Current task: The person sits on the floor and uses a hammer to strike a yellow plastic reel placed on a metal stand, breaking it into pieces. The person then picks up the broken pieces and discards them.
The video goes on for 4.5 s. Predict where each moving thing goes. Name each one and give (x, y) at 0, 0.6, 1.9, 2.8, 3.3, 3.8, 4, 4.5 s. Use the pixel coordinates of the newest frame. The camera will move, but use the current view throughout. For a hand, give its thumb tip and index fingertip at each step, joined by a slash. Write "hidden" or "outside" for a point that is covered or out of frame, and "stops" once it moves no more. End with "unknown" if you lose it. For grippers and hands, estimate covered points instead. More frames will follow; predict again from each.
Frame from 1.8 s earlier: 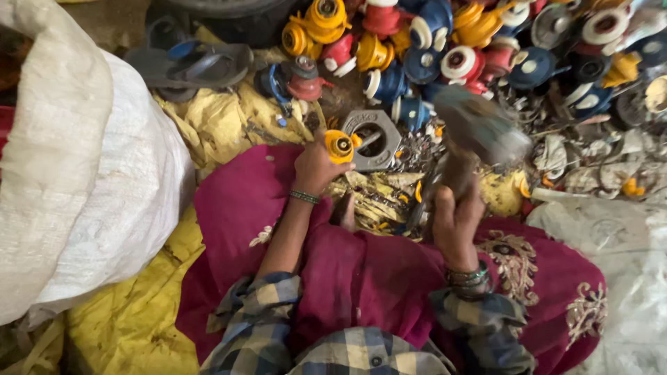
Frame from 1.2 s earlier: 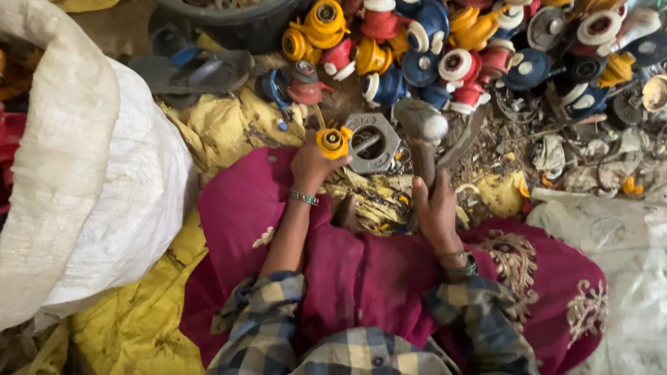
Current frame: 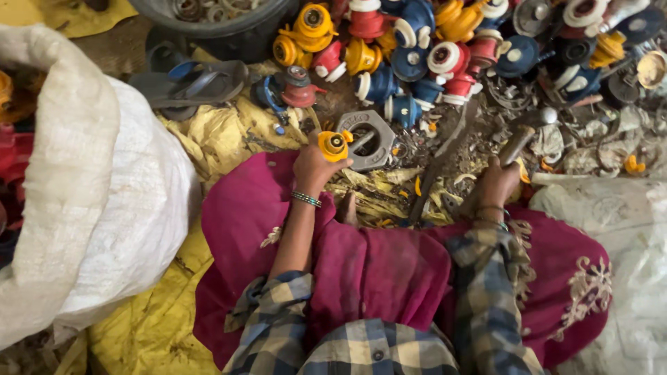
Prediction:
yellow plastic reel body: (333, 145) (334, 144) (334, 148) (335, 146) (325, 131) (331, 128) (328, 124) (356, 135)
wooden-handled hammer: (513, 149) (492, 169) stops
curved metal blade: (441, 158) (457, 159) (353, 97) (430, 123) (412, 119) (413, 119) (418, 126) (418, 126)
left hand: (350, 162)/(322, 136) (352, 163)/(343, 145) (349, 165)/(326, 139) (349, 165)/(324, 138) (345, 143)/(322, 126) (353, 145)/(321, 107) (351, 137)/(318, 104) (367, 150)/(352, 117)
right hand: (492, 152)/(501, 158) (413, 200)/(438, 185) (386, 192)/(396, 186) (431, 165)/(444, 164) (394, 159)/(395, 146) (373, 153)/(374, 147) (380, 152)/(377, 146) (400, 160)/(404, 144)

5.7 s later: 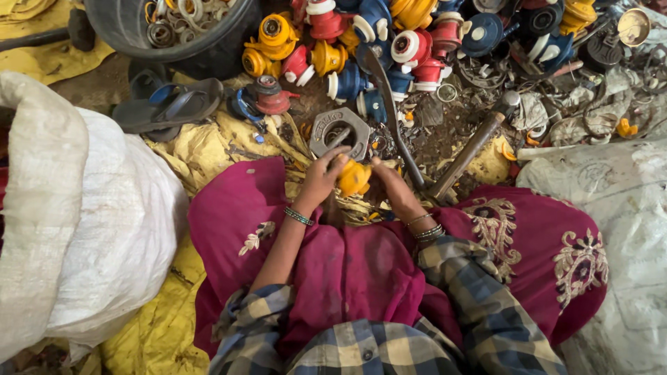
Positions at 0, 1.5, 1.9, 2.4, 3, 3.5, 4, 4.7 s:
yellow plastic reel body: (353, 177) (315, 138) (290, 132) (311, 131) stops
wooden-handled hammer: (471, 149) (473, 147) (501, 142) (476, 117) (336, 132) (356, 118) (342, 136) (386, 96)
left hand: (346, 159)/(349, 149) (303, 145)/(300, 143) (274, 139)/(283, 135) (287, 130)/(291, 138) (287, 129)/(295, 140) (288, 132)/(299, 145) stops
right hand: (376, 161)/(364, 180) (455, 151)/(473, 155) (480, 142)/(477, 148) (441, 145)/(458, 137) (339, 170)/(359, 154) (359, 153)/(377, 139) (354, 171)/(368, 158) (377, 144)/(386, 133)

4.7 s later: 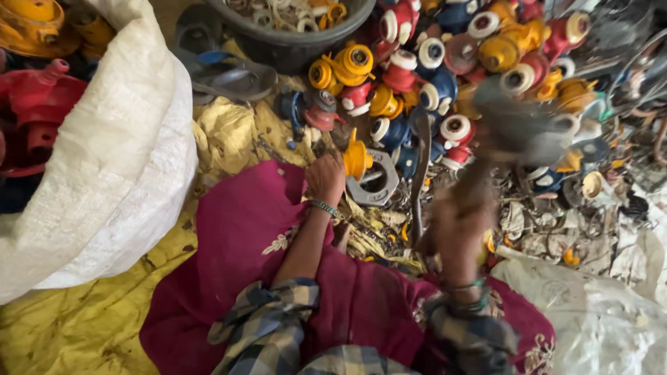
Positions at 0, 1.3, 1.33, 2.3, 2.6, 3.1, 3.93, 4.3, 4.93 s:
yellow plastic reel body: (356, 158) (352, 164) (354, 162) (373, 192) (389, 203) (390, 206) (377, 203) (366, 181) (364, 154)
wooden-handled hammer: (482, 172) (461, 180) (462, 181) (399, 213) stops
round yellow cover: hidden hidden hidden (375, 201) (386, 218) (386, 221) (397, 232) (392, 231) (352, 241)
left hand: (339, 151)/(334, 167) (339, 160)/(337, 156) (343, 162)/(339, 157) (368, 175)/(368, 183) (380, 185)/(372, 198) (383, 187)/(373, 204) (372, 188)/(373, 186) (355, 177)/(362, 180) (352, 152)/(357, 151)
right hand: (442, 203)/(451, 196) (436, 201)/(451, 196) (435, 204)/(450, 199) (391, 222)/(420, 196) (388, 219)/(414, 195) (396, 221)/(416, 197) (412, 227)/(410, 216) (416, 231)/(402, 216) (349, 236)/(338, 223)

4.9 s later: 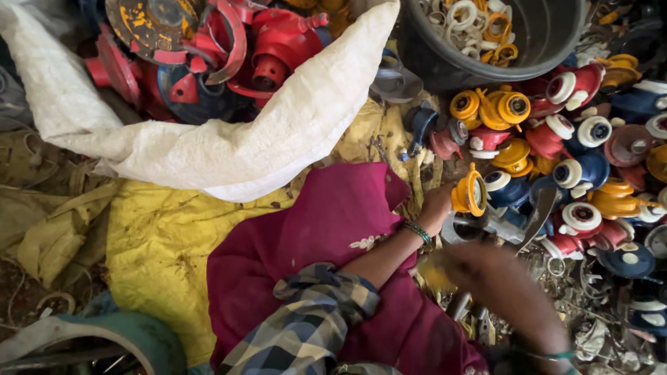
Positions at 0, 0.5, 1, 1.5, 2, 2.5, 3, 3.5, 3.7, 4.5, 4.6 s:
yellow plastic reel body: (470, 194) (462, 185) (463, 191) (461, 193) (470, 200) (446, 232) (463, 270) (457, 269) (449, 222) (447, 202) (450, 198)
round yellow cover: (436, 273) (242, 51) (242, 51) (242, 51) (242, 51) (242, 51) (242, 51) (242, 51) (242, 51) hidden hidden
small metal spring: hidden hidden (441, 291) (583, 176) hidden hidden hidden hidden hidden hidden hidden
left hand: (458, 186)/(463, 188) (454, 191)/(455, 186) (448, 184)/(453, 193) (452, 188)/(461, 191) (462, 195)/(463, 199) (463, 205)/(465, 214) (486, 252)/(476, 249) (469, 237)/(445, 244) (464, 194)/(443, 207) (459, 172)/(443, 180) (460, 171)/(445, 179)
right hand: (445, 268)/(439, 250) (492, 242)/(496, 231) (441, 286)/(440, 287) (586, 210)/(595, 203) (526, 280)/(538, 271) (479, 290)/(484, 283) (462, 287)/(473, 266) (456, 287)/(506, 267) (487, 287)/(517, 279) (466, 280)/(462, 280) (466, 278)/(456, 281)

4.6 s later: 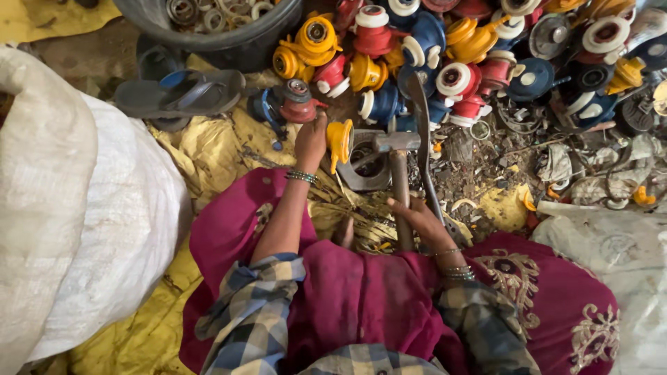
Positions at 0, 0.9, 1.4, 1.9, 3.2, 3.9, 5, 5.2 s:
wooden-handled hammer: (400, 185) (386, 179) (416, 154) (498, 150) (386, 165) (389, 173) (407, 187) (409, 189)
right hand: (389, 203)/(392, 207) (380, 202)/(399, 190) (394, 185)/(413, 175) (424, 177)/(451, 171) (389, 183)/(402, 174) (389, 192)/(403, 179) (399, 217)/(413, 213) (401, 218)/(413, 212)

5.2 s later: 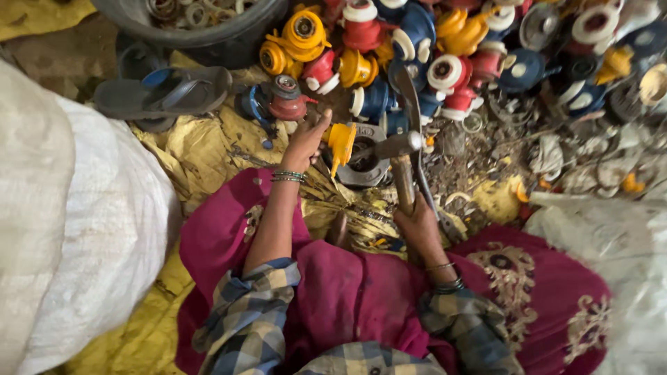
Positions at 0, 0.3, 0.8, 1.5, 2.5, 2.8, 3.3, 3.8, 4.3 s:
yellow plastic reel body: (341, 144) (349, 145) (342, 140) (345, 121) (344, 128) (347, 135) (341, 129) stops
wooden-handled hammer: (403, 181) (403, 181) (404, 181) (406, 178) (570, 141) (398, 165) (394, 155) (591, 129) (550, 119)
left hand: (327, 114)/(325, 130) (336, 129)/(336, 130) (327, 126)/(319, 132) (321, 109)/(319, 123) stops
right hand: (396, 210)/(408, 204) (396, 211)/(410, 200) (398, 211)/(412, 200) (393, 204)/(410, 197) (454, 165)/(477, 154) (392, 186)/(408, 178) (393, 174)/(403, 162) (453, 138)/(459, 136) (467, 164)/(490, 152)

